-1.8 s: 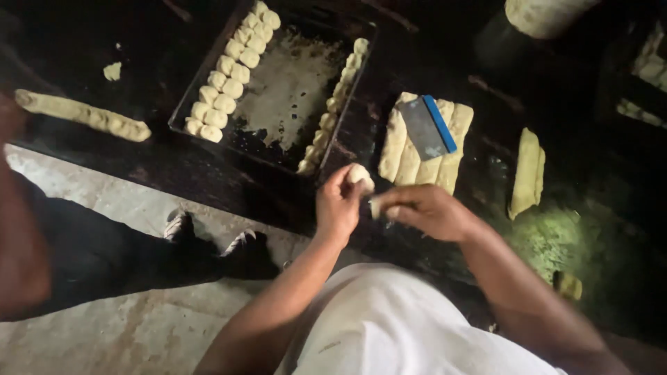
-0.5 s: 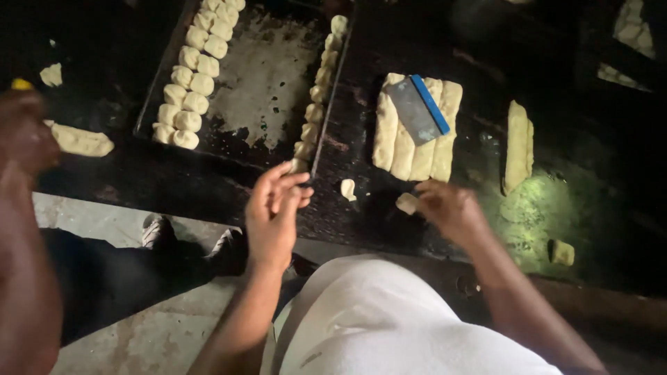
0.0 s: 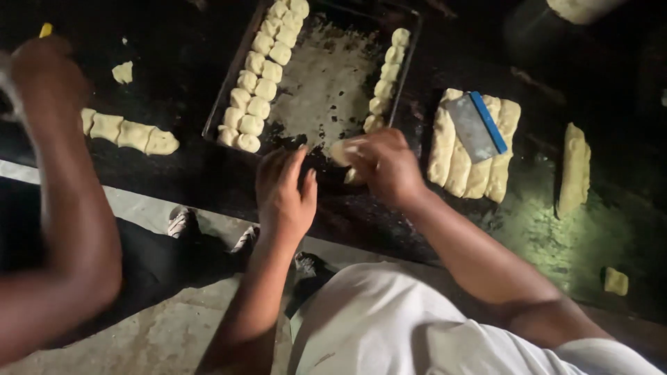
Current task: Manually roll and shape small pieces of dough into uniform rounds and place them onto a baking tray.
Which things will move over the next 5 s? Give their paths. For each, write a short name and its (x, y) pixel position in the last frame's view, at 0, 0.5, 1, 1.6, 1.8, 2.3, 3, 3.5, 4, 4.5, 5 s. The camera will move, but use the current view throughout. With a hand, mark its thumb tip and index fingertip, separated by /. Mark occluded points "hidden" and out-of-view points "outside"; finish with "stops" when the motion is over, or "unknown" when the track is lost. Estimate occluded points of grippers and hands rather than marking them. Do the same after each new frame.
small dough piece: (341, 152) (324, 147) (311, 151) (314, 163) stops
small dough piece: (616, 281) (616, 281) (579, 275) (541, 269) (444, 245) (376, 233) (358, 218) (417, 217) (440, 224) (465, 225) (455, 231)
dough scrap: (385, 190) (385, 190) (385, 190) (385, 190) (385, 190) (385, 190) (383, 241) hidden hidden hidden hidden
left hand: (312, 171)/(305, 148) (320, 147)/(329, 138) (303, 134)/(310, 124) (435, 255)/(438, 236) (418, 242)/(421, 229) (362, 232)/(359, 223) (357, 218)/(350, 204) (414, 225)/(397, 179) (425, 217)/(427, 206) (442, 230)/(441, 198) (441, 229)/(443, 216)
right hand: (351, 157)/(353, 153) (447, 186)/(443, 176) (601, 257)/(599, 246) (524, 273)/(537, 266) (458, 249)/(457, 239) (536, 196)/(534, 188) (397, 241)/(386, 233) (414, 210)/(414, 198) (432, 242)/(432, 230) (463, 221)/(469, 209) (451, 255)/(460, 248)

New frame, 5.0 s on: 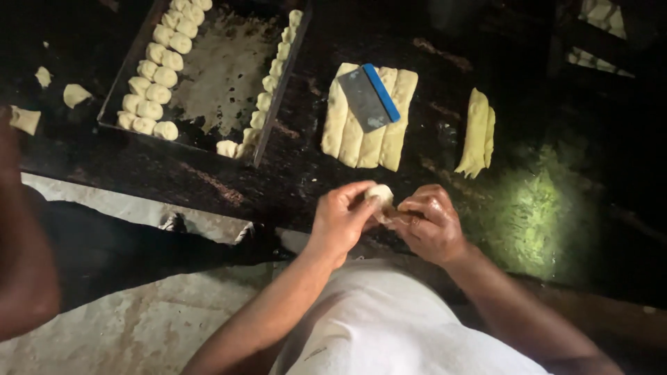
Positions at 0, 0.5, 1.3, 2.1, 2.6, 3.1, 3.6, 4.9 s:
small dough piece: (379, 197) (380, 200) (299, 166) (258, 135) (268, 132) stops
long dough strip: (399, 121) (399, 121) (399, 121) (399, 121) (411, 133) (458, 213) (463, 223) (456, 213)
left hand: (377, 200)/(381, 187) (364, 195)/(351, 165) (247, 211)/(243, 198) (259, 133)/(261, 134) (351, 171)/(353, 151) (391, 190)/(409, 177) (409, 229)/(420, 200) (397, 211)/(392, 201)
right hand: (389, 224)/(392, 214) (392, 189)/(390, 186) (318, 158)/(320, 152) (431, 114)/(427, 105) (414, 113)/(424, 99) (515, 220)/(509, 204) (484, 248)/(515, 221) (408, 242)/(423, 210)

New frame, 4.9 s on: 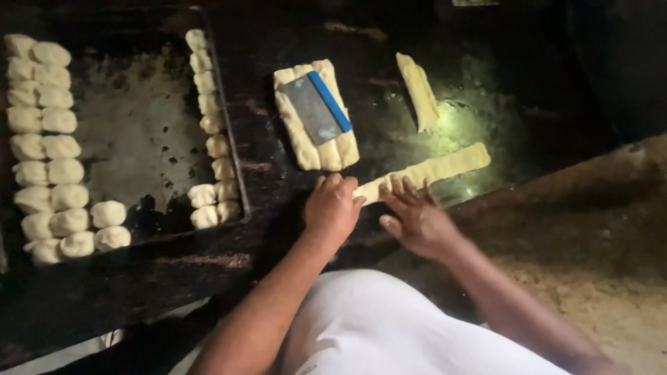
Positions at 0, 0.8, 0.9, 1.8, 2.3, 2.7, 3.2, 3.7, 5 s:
dough scraper with blue handle: (317, 108) (317, 108) (311, 103) (434, 173) (520, 160) (395, 106) (316, 100) stops
small dough piece: hidden hidden hidden (346, 206) (346, 206) (347, 212) (340, 198) (361, 192) (319, 217)
left hand: (364, 197)/(355, 189) (339, 201)/(335, 200) (338, 199)/(332, 197) (335, 190)/(332, 182) (331, 199)/(329, 186) (336, 220)/(332, 208) (333, 203)/(341, 189) (380, 203)/(364, 191) (319, 214)/(317, 201)
right hand: (387, 220)/(386, 183) (317, 115)/(333, 64) (309, 106)/(318, 58) (433, 159)/(445, 131) (508, 142)/(514, 129) (390, 86)/(402, 47) (335, 189)/(331, 170) (367, 166)/(352, 156) (343, 226)/(339, 216)

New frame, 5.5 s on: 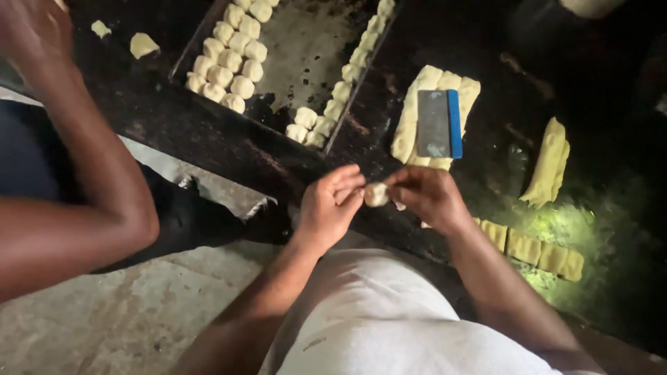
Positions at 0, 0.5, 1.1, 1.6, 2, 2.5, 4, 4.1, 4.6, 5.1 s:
small dough piece: (376, 194) (385, 192) (354, 97) (356, 100) (345, 106) stops
small dough piece: (463, 218) (463, 218) (463, 218) (463, 218) (452, 215) (380, 210) (434, 216) (438, 223) (453, 218) (435, 210)
left hand: (361, 192)/(357, 169) (310, 171)/(309, 155) (336, 109)/(345, 94) (349, 93)/(350, 97) (391, 175)/(391, 164) (443, 204)/(446, 195) (423, 211)/(435, 214) (429, 214)/(438, 213) (444, 232)/(439, 208) (434, 218)/(436, 209)
right hand: (391, 196)/(387, 184) (388, 183)/(392, 182) (389, 97)/(379, 76) (505, 198)/(503, 184) (441, 234)/(445, 228) (394, 221)/(391, 210) (423, 247)/(436, 220) (432, 241)/(435, 228) (463, 212)/(462, 208) (429, 238)/(444, 220)

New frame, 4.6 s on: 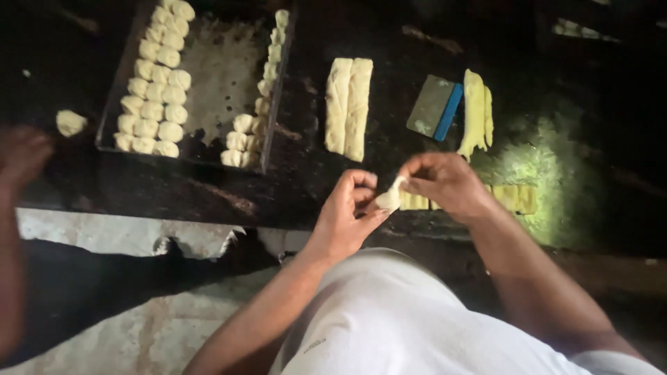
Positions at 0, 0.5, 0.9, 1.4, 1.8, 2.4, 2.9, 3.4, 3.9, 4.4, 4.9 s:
small dough piece: (390, 197) (373, 194) (371, 204) (360, 207) (322, 176) (268, 96) (267, 99) (254, 114) stops
small dough piece: (414, 198) (414, 198) (414, 198) (414, 198) (414, 198) (414, 198) (414, 198) (412, 189) (358, 200) (370, 202) (352, 199)
left hand: (386, 213)/(375, 192) (377, 201)/(378, 191) (371, 209)/(372, 202) (292, 206)/(284, 186) (247, 197)/(241, 181) (269, 98)/(266, 86) (267, 97)/(268, 90) (302, 132)/(300, 117) (355, 208)/(358, 199) (386, 215)/(385, 200) (362, 190)/(364, 184)
right hand: (403, 186)/(401, 182) (379, 222)/(384, 201) (376, 195)/(366, 179) (375, 194)/(373, 178) (334, 172)/(323, 154) (353, 144)/(346, 132) (457, 176)/(455, 165) (419, 204)/(422, 201) (472, 160)/(470, 149) (377, 191)/(375, 172) (382, 214)/(378, 203)

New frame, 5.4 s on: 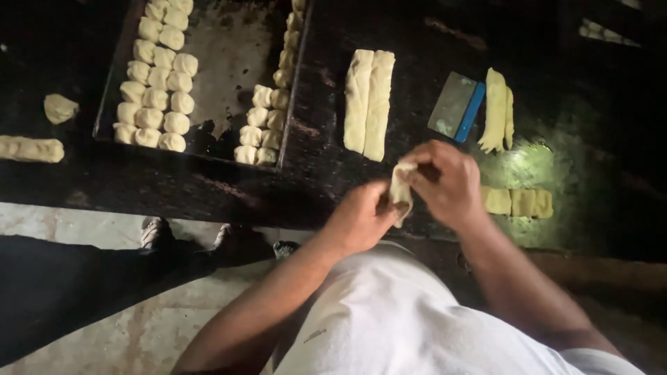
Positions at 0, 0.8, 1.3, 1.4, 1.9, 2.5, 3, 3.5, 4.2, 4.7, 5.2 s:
small dough piece: (401, 190) (356, 172) (368, 191) (368, 191) (352, 184) (273, 72) (273, 84) (256, 88) (258, 81) stops
small dough piece: (468, 195) (468, 195) (468, 195) (468, 195) (468, 195) hidden hidden hidden hidden (456, 201) (377, 201)
left hand: (402, 205)/(398, 183) (360, 172)/(361, 162) (370, 185)/(370, 180) (367, 185)/(363, 168) (298, 180)/(289, 158) (273, 208)/(267, 192) (252, 222)/(247, 213) (255, 236)/(252, 227) (282, 233)/(281, 219) (341, 218)/(342, 209) (373, 201)/(376, 189)
right hand: (404, 176)/(407, 171) (410, 198)/(396, 191) (370, 177)/(363, 160) (377, 180)/(372, 169) (367, 172)/(368, 160) (283, 69)/(283, 54) (280, 83)/(267, 68) (227, 50)/(239, 64) (253, 110)/(260, 122) (473, 198)/(471, 184) (476, 165)/(493, 153)

